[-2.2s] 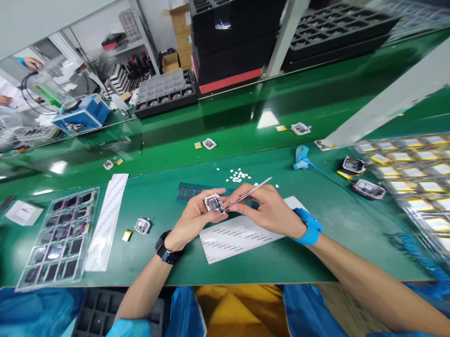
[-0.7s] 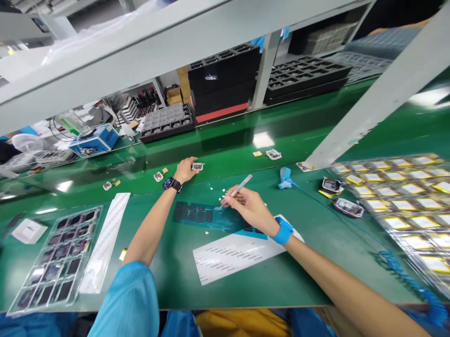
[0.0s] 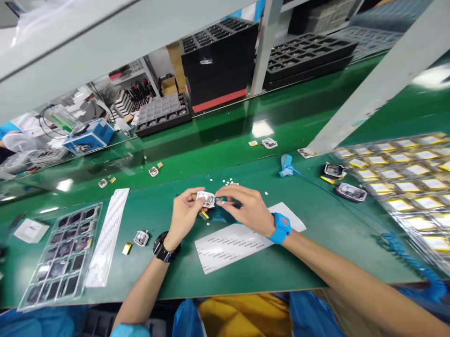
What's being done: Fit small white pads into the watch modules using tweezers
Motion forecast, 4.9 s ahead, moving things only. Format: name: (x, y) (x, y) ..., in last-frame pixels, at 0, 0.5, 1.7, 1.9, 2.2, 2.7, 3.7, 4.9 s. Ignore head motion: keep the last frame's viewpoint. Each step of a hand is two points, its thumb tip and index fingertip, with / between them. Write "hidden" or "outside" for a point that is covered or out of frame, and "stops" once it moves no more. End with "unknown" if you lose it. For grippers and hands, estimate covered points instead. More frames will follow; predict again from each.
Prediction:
metal tweezers: (229, 203) (226, 219) (229, 217) (228, 215) (229, 214) hidden hidden (252, 210)
white watch module with battery: (206, 199) (207, 206) (207, 207) (208, 206) (208, 207) (210, 209) stops
left hand: (207, 196)/(205, 189) (209, 205)/(207, 198) (213, 204)/(210, 201) (214, 205)/(211, 205) (215, 206)/(211, 206) (217, 209)/(215, 205) (217, 210)/(215, 213) (214, 204)/(211, 208)
right hand: (219, 200)/(215, 199) (221, 205)/(213, 207) (222, 202)/(214, 205) (220, 202)/(214, 205) (220, 202)/(213, 205) (215, 205)/(215, 202) (218, 210)/(215, 213) (237, 224)/(241, 222)

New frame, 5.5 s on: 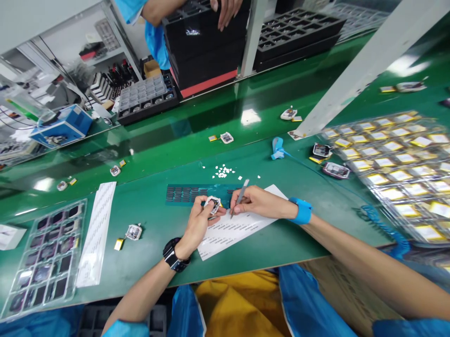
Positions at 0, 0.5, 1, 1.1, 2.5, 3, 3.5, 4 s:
metal tweezers: (240, 198) (241, 173) (234, 183) (234, 184) (242, 176) (238, 182) (230, 183) (252, 176)
white watch module with battery: (212, 205) (203, 196) (195, 195) (194, 195) (197, 196) (197, 194) (197, 191) (207, 196)
left hand: (217, 198)/(211, 202) (208, 195)/(203, 186) (193, 193)/(190, 189) (193, 194)/(190, 189) (204, 195)/(194, 190) (204, 197)/(194, 186) (204, 193)/(196, 182) (215, 200)/(209, 188)
right hand: (229, 211)/(233, 211) (227, 181)/(232, 181) (213, 189)/(219, 188) (212, 190)/(218, 189) (221, 179)/(226, 179) (218, 186)/(220, 186) (229, 186)/(228, 190) (239, 180)/(238, 182)

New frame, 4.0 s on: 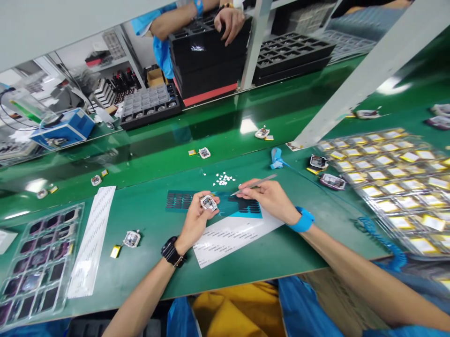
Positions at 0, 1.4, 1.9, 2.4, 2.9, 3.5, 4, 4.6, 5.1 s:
metal tweezers: (253, 185) (237, 193) (235, 198) (239, 192) (239, 195) (240, 187) (243, 174) (245, 178) (226, 196)
white watch module with battery: (208, 203) (205, 203) (209, 201) (207, 203) (206, 202) (204, 201) (147, 154) (131, 157) (131, 157)
white watch module with battery: (205, 153) (205, 153) (205, 153) (205, 153) (205, 153) (205, 153) (205, 153) (184, 160) (198, 203)
left hand: (216, 208)/(210, 195) (211, 202)/(214, 193) (211, 202)/(216, 195) (216, 217)/(214, 195) (216, 218)/(213, 195) (219, 209)/(210, 194) (162, 160)/(155, 150) (185, 161)/(182, 156) (204, 198)/(198, 193)
right hand: (240, 189)/(239, 190) (221, 201)/(223, 204) (220, 205)/(220, 210) (225, 202)/(225, 200) (226, 204)/(227, 204) (229, 195)/(229, 192) (231, 179)/(233, 179) (238, 171)/(234, 187) (207, 195)/(205, 201)

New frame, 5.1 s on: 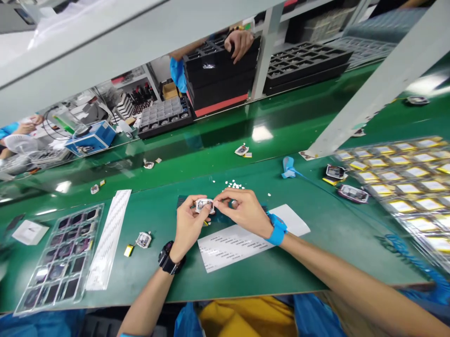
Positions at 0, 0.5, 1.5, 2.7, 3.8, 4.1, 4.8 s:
metal tweezers: (233, 203) (238, 218) (237, 218) hidden hidden hidden hidden
white watch module with battery: (205, 206) (206, 206) (208, 206) (208, 207) (212, 210) stops
left hand: (212, 204)/(207, 199) (214, 206)/(210, 202) (219, 206)/(213, 202) (218, 211)/(215, 207) (215, 207)/(217, 207) (219, 212)/(219, 208) (216, 207)/(214, 202)
right hand: (215, 201)/(213, 207) (221, 208)/(213, 209) (227, 203)/(217, 208) (217, 205)/(213, 204) (219, 209)/(216, 213) (220, 210)/(216, 211) (221, 202)/(216, 207)

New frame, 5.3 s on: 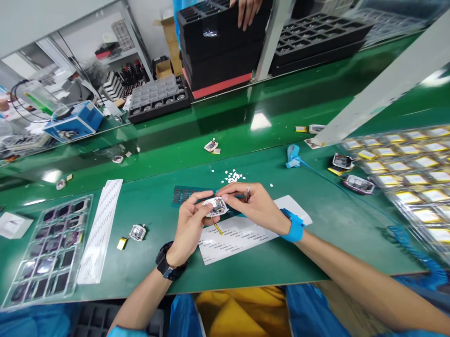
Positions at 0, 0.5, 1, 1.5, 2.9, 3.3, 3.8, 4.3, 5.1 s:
metal tweezers: (247, 193) (234, 225) (273, 202) (258, 210) (271, 210) (267, 219) (267, 226) (239, 186) (226, 180)
white watch module with battery: (215, 206) (213, 204) (191, 190) (219, 207) (214, 205) (217, 208) (216, 207) (189, 186) (192, 187)
left hand: (217, 201)/(213, 192) (215, 199)/(212, 194) (193, 188)/(188, 184) (230, 204)/(224, 208) (219, 202)/(212, 188) (211, 202)/(215, 193) (222, 208)/(214, 195) (199, 185)/(191, 178) (199, 187)/(192, 180)
right hand: (221, 195)/(217, 198) (226, 203)/(216, 206) (266, 187)/(255, 215) (241, 221)/(243, 222) (244, 210)/(244, 208) (235, 212)/(239, 214) (233, 216)/(237, 219) (222, 193)/(225, 193) (211, 189)/(218, 189)

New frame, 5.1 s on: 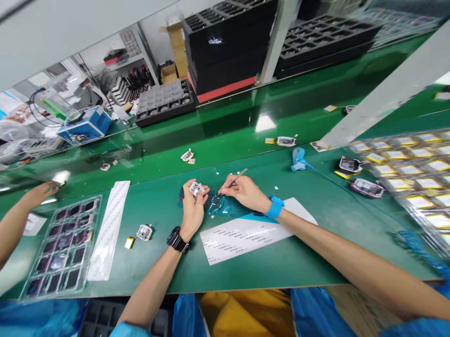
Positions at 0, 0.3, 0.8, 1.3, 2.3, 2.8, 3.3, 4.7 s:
metal tweezers: (231, 183) (242, 178) (242, 191) (240, 194) (248, 193) (247, 190) (249, 178) (235, 218)
white watch module with battery: (197, 189) (199, 190) (221, 208) (221, 208) (217, 205) (214, 203) hidden (140, 164)
white watch module with battery: (187, 155) (187, 155) (187, 155) (187, 155) (187, 155) (187, 155) (187, 155) (217, 206)
left hand: (204, 189)/(197, 182) (205, 185)/(201, 180) (218, 194)/(228, 193) (219, 196)/(229, 194) (225, 217)/(225, 192) (225, 207)/(221, 192) unknown
right hand: (216, 191)/(223, 191) (226, 188)/(233, 185) (227, 202)/(229, 202) (227, 205)/(228, 207) (231, 204)/(235, 202) (230, 201)/(235, 196) (231, 188)/(235, 185) (228, 203)/(221, 207)

